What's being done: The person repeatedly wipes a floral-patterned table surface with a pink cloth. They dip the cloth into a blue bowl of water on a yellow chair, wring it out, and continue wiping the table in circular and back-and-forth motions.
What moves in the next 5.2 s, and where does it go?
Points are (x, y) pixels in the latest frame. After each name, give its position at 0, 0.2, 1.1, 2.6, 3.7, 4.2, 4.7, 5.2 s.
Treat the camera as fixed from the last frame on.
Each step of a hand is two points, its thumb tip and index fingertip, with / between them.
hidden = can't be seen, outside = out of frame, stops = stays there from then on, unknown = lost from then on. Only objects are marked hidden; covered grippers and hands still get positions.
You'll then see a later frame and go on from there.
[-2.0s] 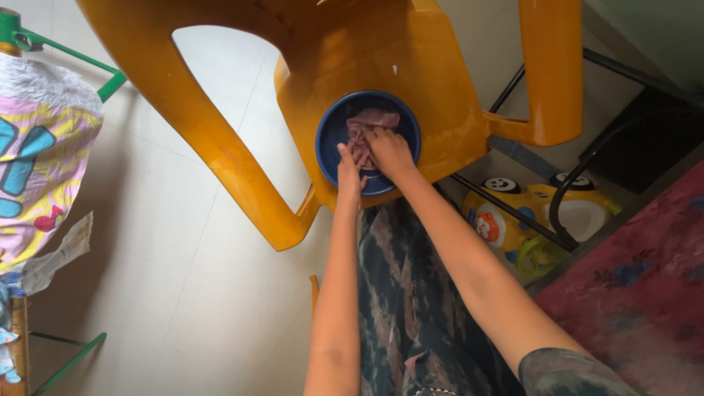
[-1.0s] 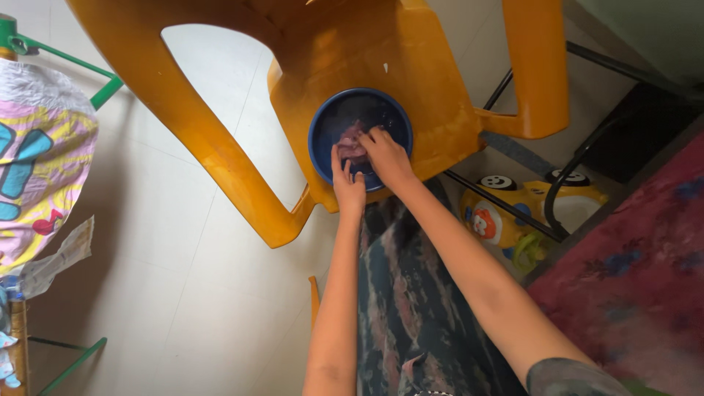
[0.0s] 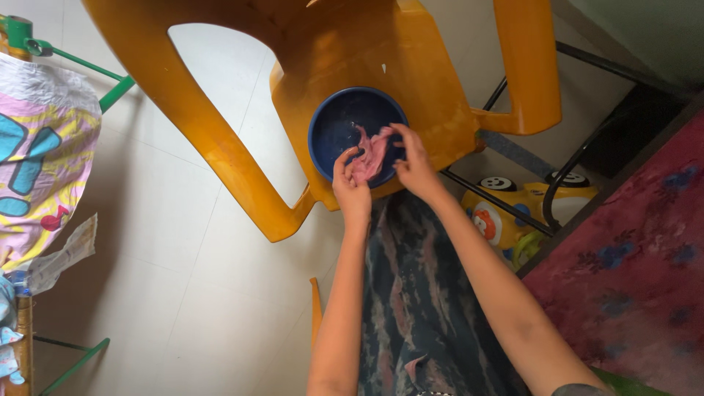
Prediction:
pink cloth: (370, 155) (374, 164) (359, 163) (360, 163) outside outside outside outside
left hand: (361, 168)/(357, 151) (373, 181)/(362, 148) (342, 165)/(354, 150) (351, 164)/(346, 153) (633, 341)/(641, 331) outside outside outside
right hand: (397, 162)/(394, 132) (376, 164)/(371, 139) (350, 177)/(352, 152) (367, 159)/(365, 145) outside outside outside outside

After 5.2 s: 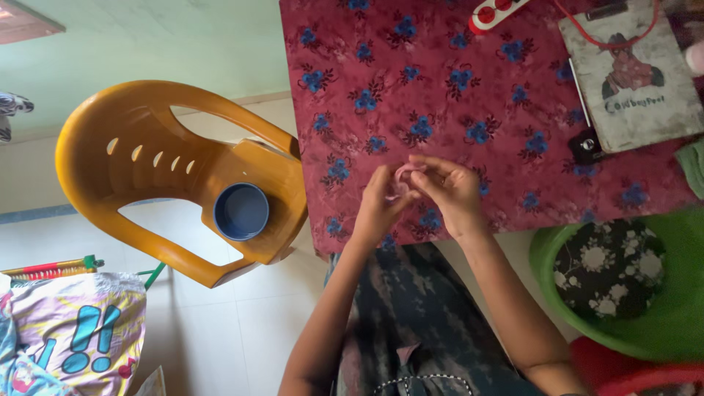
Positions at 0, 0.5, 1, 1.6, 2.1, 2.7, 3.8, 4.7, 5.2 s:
pink cloth: (403, 181) (412, 173) (418, 167) (398, 165) (407, 156) (388, 164) (371, 208) (368, 207) (360, 185)
left hand: (415, 196)/(402, 171) (399, 184)/(400, 166) (351, 184)/(371, 158) (337, 155)/(347, 160) (350, 151)/(341, 156) (333, 131)/(323, 134) (343, 236)/(335, 236) (336, 187)/(333, 181) (321, 174)/(307, 164)
right hand: (416, 175)/(413, 158) (425, 162)/(429, 161) (460, 136)/(464, 136) (437, 148)/(445, 146) (452, 130)/(457, 131) (438, 147)/(434, 145) (417, 216)/(417, 215) (395, 195)/(398, 193) (395, 171)/(398, 155)

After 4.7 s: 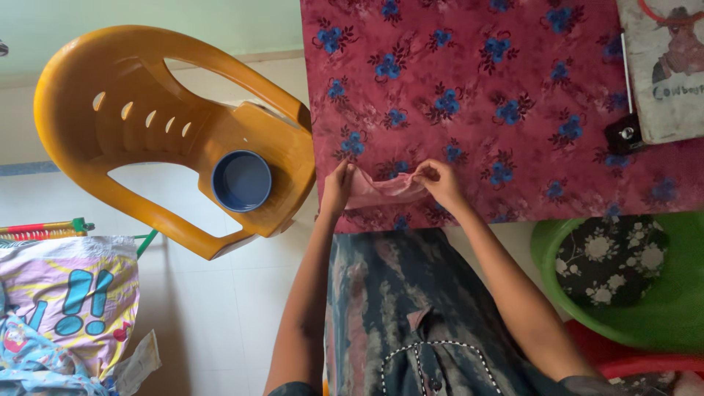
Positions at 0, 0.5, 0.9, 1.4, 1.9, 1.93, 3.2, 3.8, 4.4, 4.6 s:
pink cloth: (385, 189) (379, 165) (370, 172) (369, 206) (536, 185) (535, 186) (501, 185) (357, 87) (575, 150) (526, 140)
left hand: (351, 166)/(349, 159) (337, 150)/(321, 139) (309, 200)/(309, 191) (290, 212)/(314, 194) (299, 208)/(317, 195) (299, 208)/(317, 195) (307, 199)/(316, 199) (311, 197)/(314, 196) (309, 200)/(314, 206) (310, 201)/(315, 207)
right hand: (415, 178)/(418, 175) (417, 152)/(423, 135) (348, 187)/(348, 152) (357, 221)/(342, 204) (509, 175)/(531, 162) (499, 175)/(519, 161) (480, 182)/(503, 170) (342, 92)/(345, 68) (565, 139)/(587, 132) (508, 126)/(531, 111)

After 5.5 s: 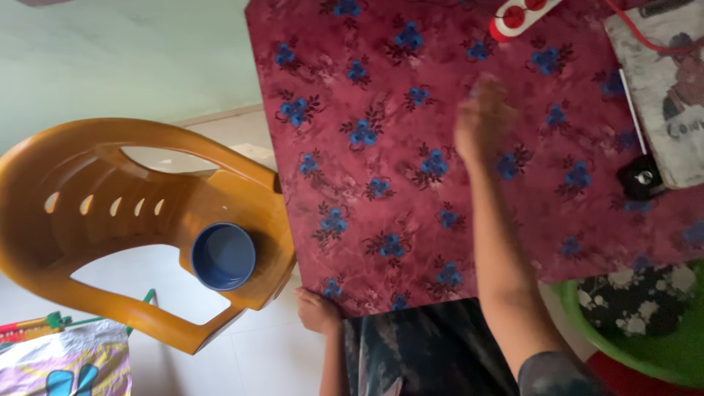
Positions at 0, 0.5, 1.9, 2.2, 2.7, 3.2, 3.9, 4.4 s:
pink cloth: (489, 101) (454, 200) (493, 83) (588, 131) (400, 242) (546, 227) (497, 284) (347, 303)
left hand: (298, 288)/(309, 291) (296, 291)/(306, 293) (301, 290)/(307, 287) (300, 290)/(306, 289) (299, 290)/(305, 289) (292, 292)/(299, 291) (295, 289)/(303, 289) (277, 285)/(304, 269)
right hand: (466, 107)/(478, 79) (432, 216)/(436, 199) (473, 90)/(484, 62) (558, 122)/(588, 104) (385, 254)/(379, 230) (520, 234)/(541, 213) (497, 272)/(520, 275) (366, 294)/(368, 296)

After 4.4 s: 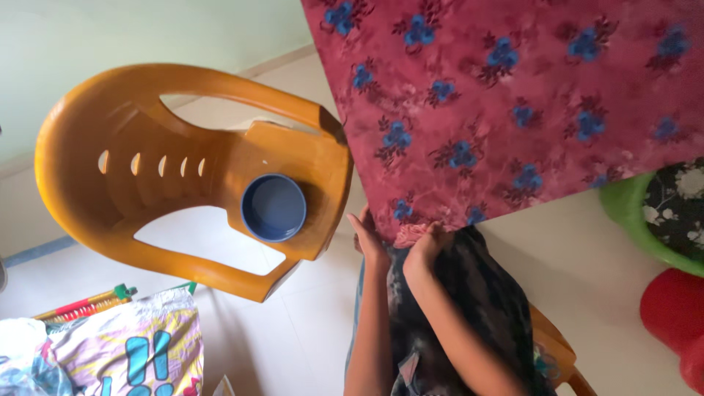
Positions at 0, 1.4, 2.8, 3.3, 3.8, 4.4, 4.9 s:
pink cloth: (416, 234) (316, 29) hidden outside (412, 49) (614, 78) (453, 117)
left hand: (348, 216)/(372, 200) (350, 202)/(374, 197) (347, 154)/(337, 151) (354, 157)/(347, 157) (356, 152)/(353, 155) (359, 153)/(356, 160) (355, 158)/(354, 165)
right hand: (436, 222)/(436, 225) (330, 22)/(316, 15) unknown

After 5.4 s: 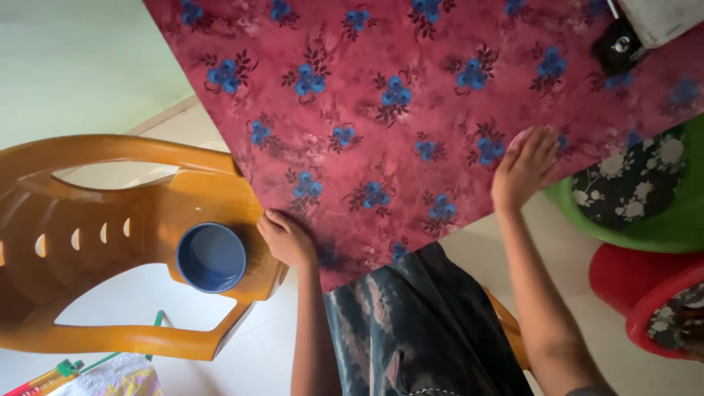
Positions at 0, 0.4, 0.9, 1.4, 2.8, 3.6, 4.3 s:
pink cloth: (531, 148) (367, 227) (249, 295) (191, 329) (207, 266) (201, 267) (212, 262)
left hand: (271, 211)/(272, 212) (258, 231)/(261, 214) (240, 296)/(243, 277) (153, 341)/(160, 332) (223, 281)/(221, 277) (203, 279)/(206, 277) (226, 269)/(218, 264)
right hand: (512, 144)/(539, 125) (350, 237)/(355, 209) (246, 294)/(231, 271) (186, 311)/(180, 314) (230, 266)/(220, 266) (212, 256)/(209, 256) (217, 260)/(212, 258)

